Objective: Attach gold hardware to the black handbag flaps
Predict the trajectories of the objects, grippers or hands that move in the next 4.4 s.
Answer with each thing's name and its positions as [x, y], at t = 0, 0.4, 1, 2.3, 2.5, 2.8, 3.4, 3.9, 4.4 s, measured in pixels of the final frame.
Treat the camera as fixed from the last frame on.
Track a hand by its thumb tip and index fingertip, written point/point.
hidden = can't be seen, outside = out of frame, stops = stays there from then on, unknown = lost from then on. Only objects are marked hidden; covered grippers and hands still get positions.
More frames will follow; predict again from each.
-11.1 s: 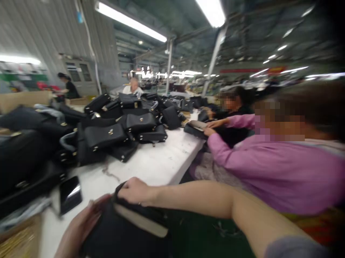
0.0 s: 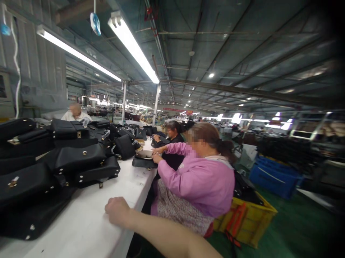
right hand: [112, 214]/[112, 213] [111, 217]/[111, 216] [109, 210]/[109, 213] outside outside outside outside outside outside

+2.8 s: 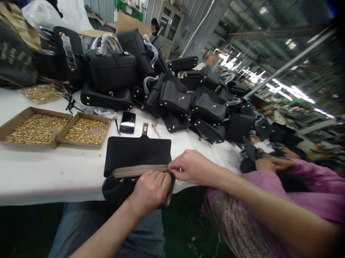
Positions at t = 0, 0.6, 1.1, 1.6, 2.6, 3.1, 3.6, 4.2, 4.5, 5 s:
black handbag with tan lining and gold clasp: [138, 173] [138, 173] [138, 172] [138, 171] [139, 164] [140, 167] [138, 169] [147, 167] [149, 167] [153, 171]
left hand: [169, 182]/[168, 185] [169, 180]/[169, 181] [170, 179]/[171, 180] [170, 178]/[172, 178] [150, 185]/[148, 178] [123, 205]/[129, 194] [124, 209]/[128, 198] [129, 192]/[132, 187] [127, 177]/[119, 160] [124, 182]/[117, 162]
right hand: [175, 169]/[178, 175] [178, 171]/[178, 174] [178, 171]/[174, 175] [179, 170]/[172, 175] [174, 167]/[173, 167] [173, 167]/[176, 168] [154, 171]/[159, 167] [130, 182]/[131, 185] [134, 182]/[137, 183] [139, 176]/[143, 180]

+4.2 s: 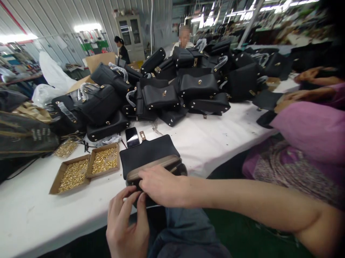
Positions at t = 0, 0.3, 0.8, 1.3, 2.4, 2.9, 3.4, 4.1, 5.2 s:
black handbag with tan lining and gold clasp: [153, 171] [156, 170] [158, 173] [156, 179] [146, 183] [155, 187] [153, 186] [152, 186] [159, 190]
left hand: [141, 197]/[142, 193] [137, 186]/[129, 175] [136, 191]/[128, 178] [134, 203]/[127, 184] unknown
right hand: [145, 189]/[148, 190] [149, 187]/[153, 187] [147, 181]/[151, 184] [141, 196]/[139, 200] [135, 202]/[136, 203] [103, 168]/[102, 165] [97, 165]/[101, 163] [143, 187]/[141, 194] [138, 207]/[134, 213]

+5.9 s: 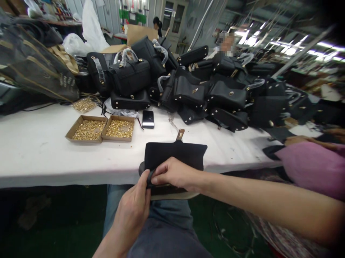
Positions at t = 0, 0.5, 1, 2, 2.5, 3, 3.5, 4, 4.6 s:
black handbag with tan lining and gold clasp: [174, 172] [170, 173] [170, 173] [173, 171] [172, 170] [172, 167] [173, 168] [178, 171] [187, 176]
left hand: [148, 189]/[149, 172] [148, 192]/[150, 176] [148, 192]/[151, 177] [146, 187]/[148, 175] [145, 187]/[148, 174] [146, 184]/[150, 172] [146, 185]/[149, 171] [146, 183]/[150, 179] [154, 175]/[160, 172]
right hand: [153, 183]/[152, 185] [152, 189]/[152, 184] [151, 187]/[150, 181] [152, 180]/[155, 186] [154, 189]/[146, 186] [152, 177]/[148, 183] [154, 181]/[152, 183] [157, 181]/[154, 183] [160, 175]/[156, 174]

